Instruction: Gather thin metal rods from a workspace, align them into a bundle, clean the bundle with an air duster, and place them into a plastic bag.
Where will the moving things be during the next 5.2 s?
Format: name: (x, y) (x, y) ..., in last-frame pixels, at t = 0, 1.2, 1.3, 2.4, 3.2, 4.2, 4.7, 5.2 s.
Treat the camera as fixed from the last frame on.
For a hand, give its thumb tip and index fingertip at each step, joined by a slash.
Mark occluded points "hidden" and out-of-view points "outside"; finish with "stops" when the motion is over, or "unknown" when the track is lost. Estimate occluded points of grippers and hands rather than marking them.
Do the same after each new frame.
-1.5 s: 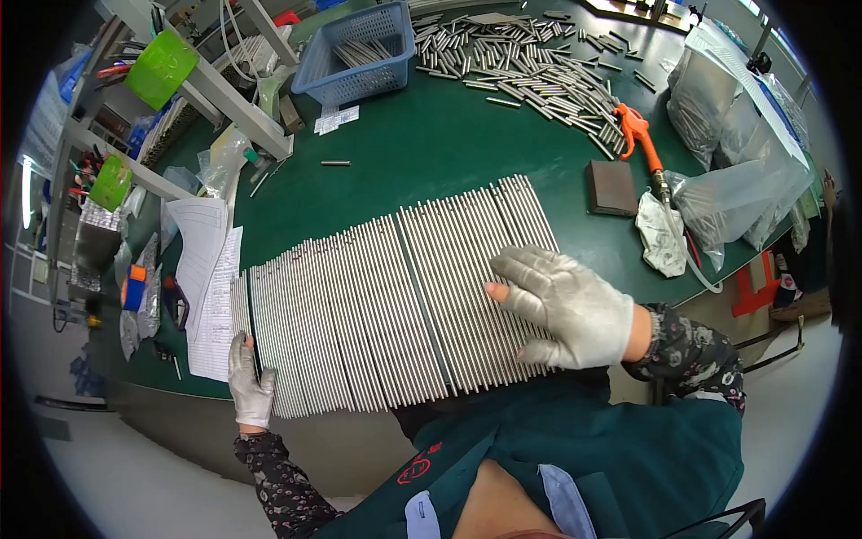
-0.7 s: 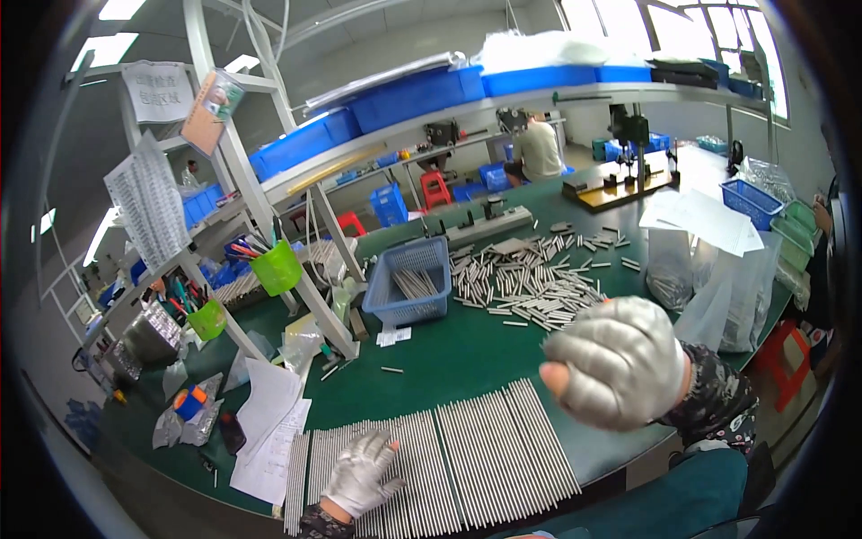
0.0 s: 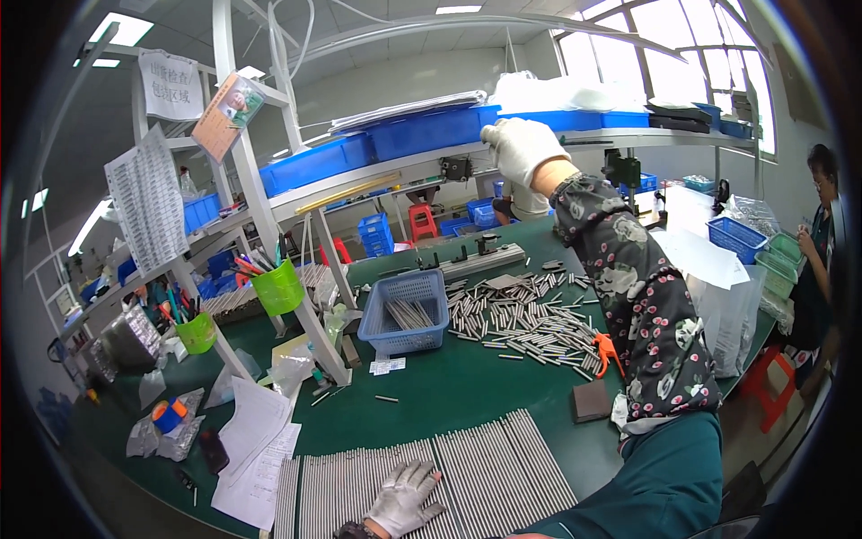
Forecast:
left hand: (439, 506)/(433, 476) (438, 506)/(436, 477) (438, 506)/(436, 477) (432, 504)/(426, 470) (433, 508)/(429, 474) (433, 528)/(433, 494) stops
right hand: (497, 147)/(491, 141) (416, 158)/(402, 144) (421, 160)/(410, 147) (686, 173)/(680, 173) (658, 162)/(654, 156) (477, 109)/(476, 109) (478, 86)/(474, 86) (481, 134)/(473, 134)

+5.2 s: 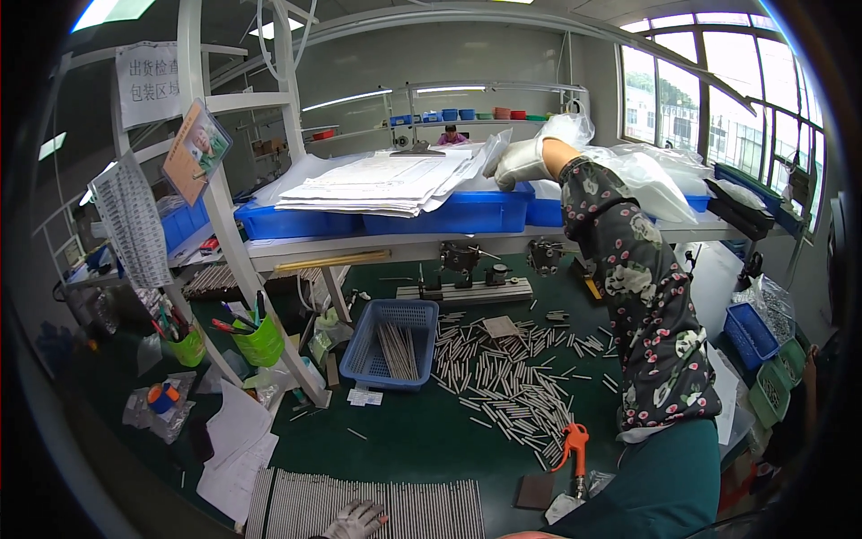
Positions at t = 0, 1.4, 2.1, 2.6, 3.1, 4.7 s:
bundle of long thin metal rods: (415, 512) (415, 512) (415, 512) (415, 512) (412, 531) outside
empty clear plastic bag: (490, 155) (504, 401) (495, 432) (445, 447) stops
left hand: outside/(383, 522) outside/(382, 512) (381, 534)/(388, 507) (420, 490)/(429, 463) (386, 495)/(384, 473) outside
right hand: (502, 193)/(493, 185) (526, 481)/(533, 482) (536, 467)/(544, 456) (475, 519)/(484, 506) (420, 506)/(434, 473) outside

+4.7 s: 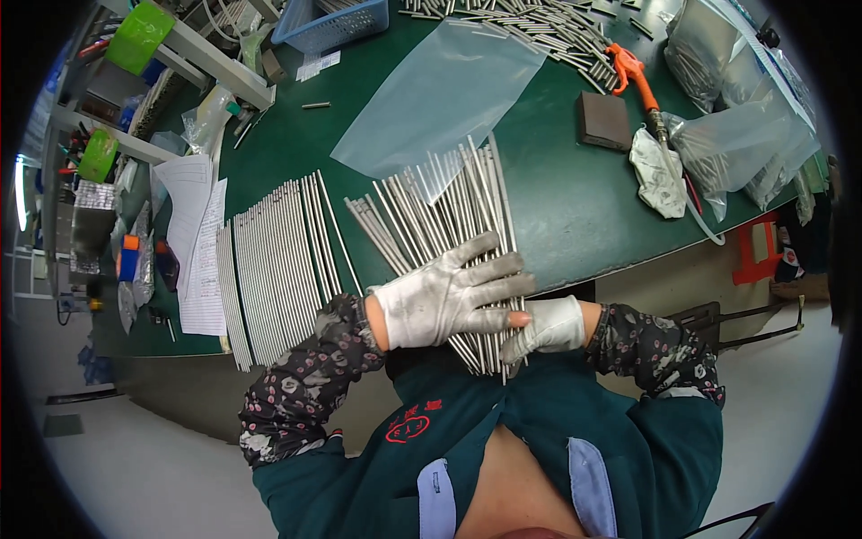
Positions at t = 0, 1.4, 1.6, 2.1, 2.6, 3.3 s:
bundle of long thin metal rods: (455, 249) (452, 115) (456, 120) (534, 171) (461, 115) (448, 118)
empty clear plastic bag: (438, 108) (438, 108) (438, 108) (446, 91) (406, 90) (406, 90)
left hand: (479, 309)/(537, 317) (506, 171)/(472, 94) (507, 190)/(493, 121) (374, 111)/(378, 106) (460, 188)/(441, 85) (500, 108)/(448, 38)
right hand: (502, 356)/(483, 347) (398, 125)/(423, 22) (412, 159)/(396, 37) (499, 215)/(522, 116) (412, 98)/(431, 14) (435, 158)/(433, 21)

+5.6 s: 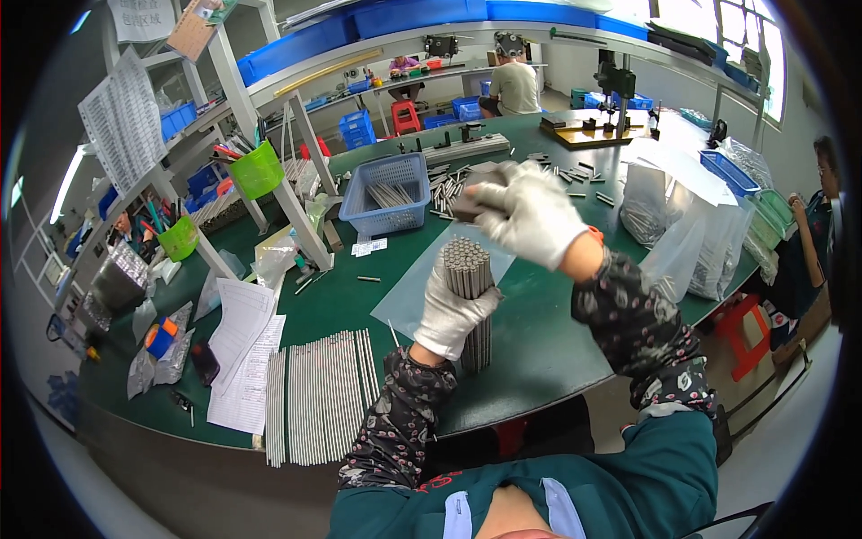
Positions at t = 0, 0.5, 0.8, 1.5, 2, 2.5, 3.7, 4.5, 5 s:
bundle of long thin metal rods: (470, 299) (468, 298) (467, 298) (469, 299) (478, 318) (476, 311) (463, 291) (462, 295) (463, 305)
brown sanding block: (478, 197) (458, 215) (507, 205) (555, 297) (555, 297) (555, 297) hidden (543, 287) (448, 248)
left hand: (499, 295)/(470, 246) (495, 296)/(475, 256) (494, 300)/(472, 262) (494, 305)/(466, 256) (508, 333)/(487, 285) (504, 323)/(482, 274) (483, 271)/(458, 239) (481, 279)/(460, 244) (484, 267)/(454, 226)
right hand: (483, 226)/(471, 196) (473, 240)/(454, 205) (510, 226)/(501, 201) (437, 311)/(438, 264) (451, 342)/(453, 296) (448, 333)/(448, 286) (454, 301)/(459, 228) (531, 312)/(533, 281) (475, 251)/(455, 217)

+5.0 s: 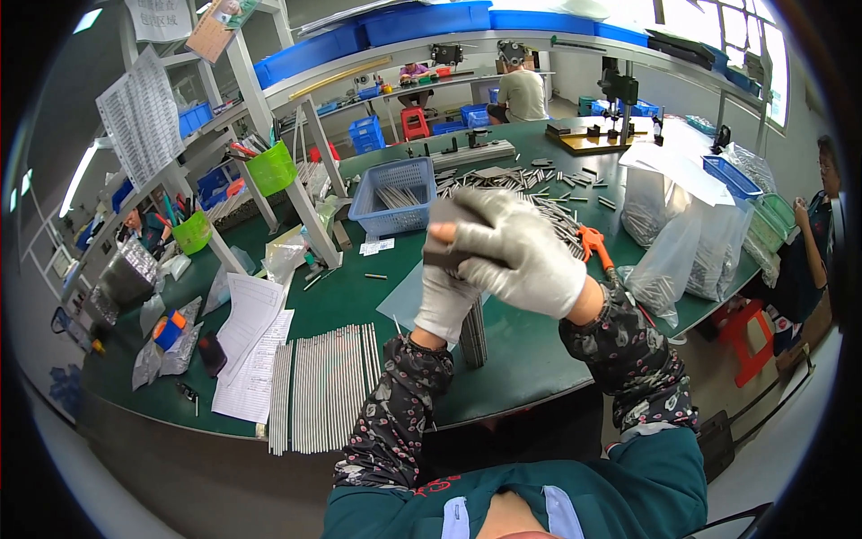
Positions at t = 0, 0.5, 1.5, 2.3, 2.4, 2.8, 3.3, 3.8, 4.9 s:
bundle of long thin metal rods: (466, 299) (465, 283) (464, 301) (471, 282) (474, 280) (470, 285) (469, 282) (481, 279) (491, 412)
brown sanding block: (451, 240) (459, 201) (425, 236) (442, 214) (489, 191) (461, 219) (524, 264) (558, 291) (558, 291)
left hand: (487, 262)/(458, 222) (483, 256)/(462, 225) (484, 246)/(470, 218) (495, 256)/(466, 221) (496, 257)/(475, 225) (494, 249)/(469, 218) (484, 259)/(467, 235) (494, 326)/(477, 302) (407, 473)/(446, 464)
right hand: (477, 244)/(458, 211) (475, 216)/(463, 196) (467, 213)/(456, 201) (458, 226)/(440, 208) (489, 200)/(481, 184) (482, 222)/(469, 200) (524, 286)/(536, 256) (460, 285)/(461, 241) (512, 358)/(509, 333)

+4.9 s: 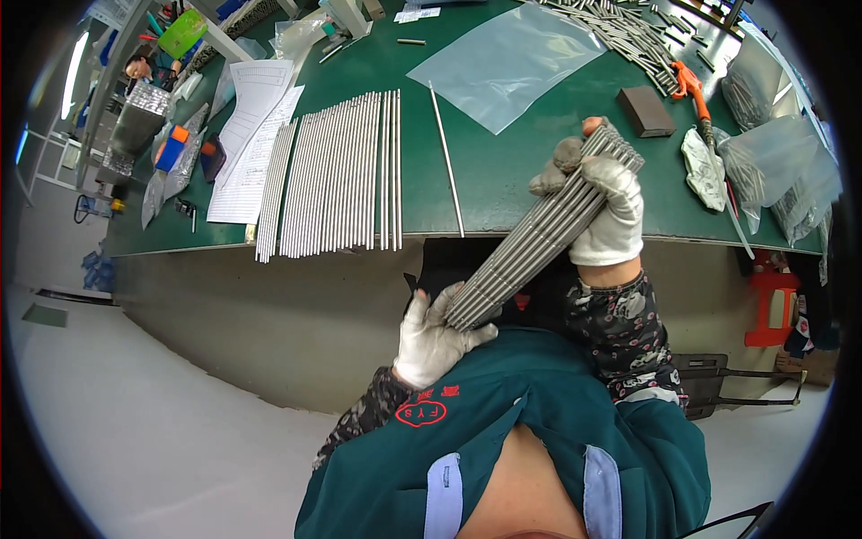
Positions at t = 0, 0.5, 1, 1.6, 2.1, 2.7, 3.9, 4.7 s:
bundle of long thin metal rods: (541, 229) (428, 305) (430, 324) (428, 324) (427, 330) (422, 323) (569, 278) (542, 290)
left hand: (418, 291)/(467, 287) (385, 298)/(401, 292) (405, 310)/(420, 310) (400, 316)/(415, 314) (402, 320)/(415, 320) (393, 324)/(408, 322) (547, 324)/(557, 262) (528, 317)/(544, 285)
right hand: (594, 158)/(589, 126) (420, 330)/(411, 284) (418, 335)/(406, 302) (419, 333)/(409, 303) (419, 340)/(409, 310) (416, 335)/(407, 304) (574, 267)/(593, 246) (688, 110)/(693, 107)

